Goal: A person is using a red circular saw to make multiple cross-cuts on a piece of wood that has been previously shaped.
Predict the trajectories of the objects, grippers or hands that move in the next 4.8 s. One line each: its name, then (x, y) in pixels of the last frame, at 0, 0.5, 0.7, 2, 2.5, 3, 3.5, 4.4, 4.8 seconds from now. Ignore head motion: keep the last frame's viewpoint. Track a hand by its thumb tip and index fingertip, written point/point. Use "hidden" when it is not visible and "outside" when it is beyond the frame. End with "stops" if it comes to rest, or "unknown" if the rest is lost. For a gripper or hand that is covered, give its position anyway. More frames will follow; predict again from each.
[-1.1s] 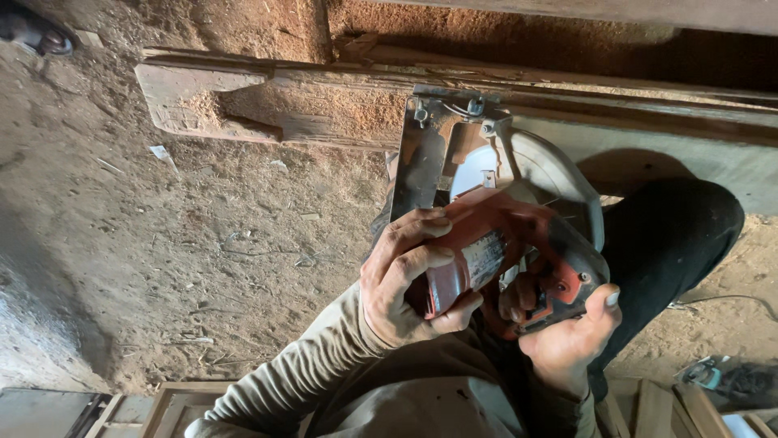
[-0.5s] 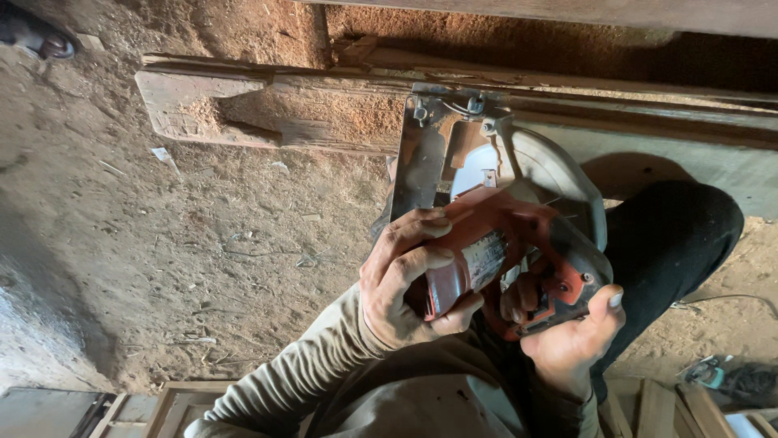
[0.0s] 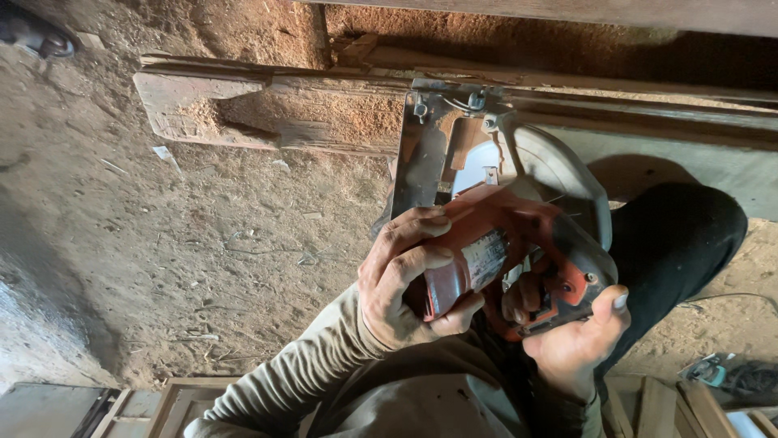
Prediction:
red circular saw: (501, 213) (502, 202) (502, 200) (508, 180) (508, 174) (514, 158) (519, 143) (531, 125) (527, 150)
left hand: (479, 312)/(446, 260) (481, 305)/(446, 253) (481, 305)/(445, 249) (485, 289)/(443, 231) (483, 283)/(446, 224) (488, 271)/(444, 210) (492, 257)/(447, 195) (494, 231)/(451, 159) (489, 226)/(425, 159)
right hand: (622, 295)/(531, 234) (627, 285)/(518, 222) (625, 286)/(521, 220) (638, 268)/(543, 204) (641, 273)/(554, 205) (653, 253)/(554, 184) (665, 236)/(552, 173) (687, 211)/(576, 141) (673, 209)/(585, 160)

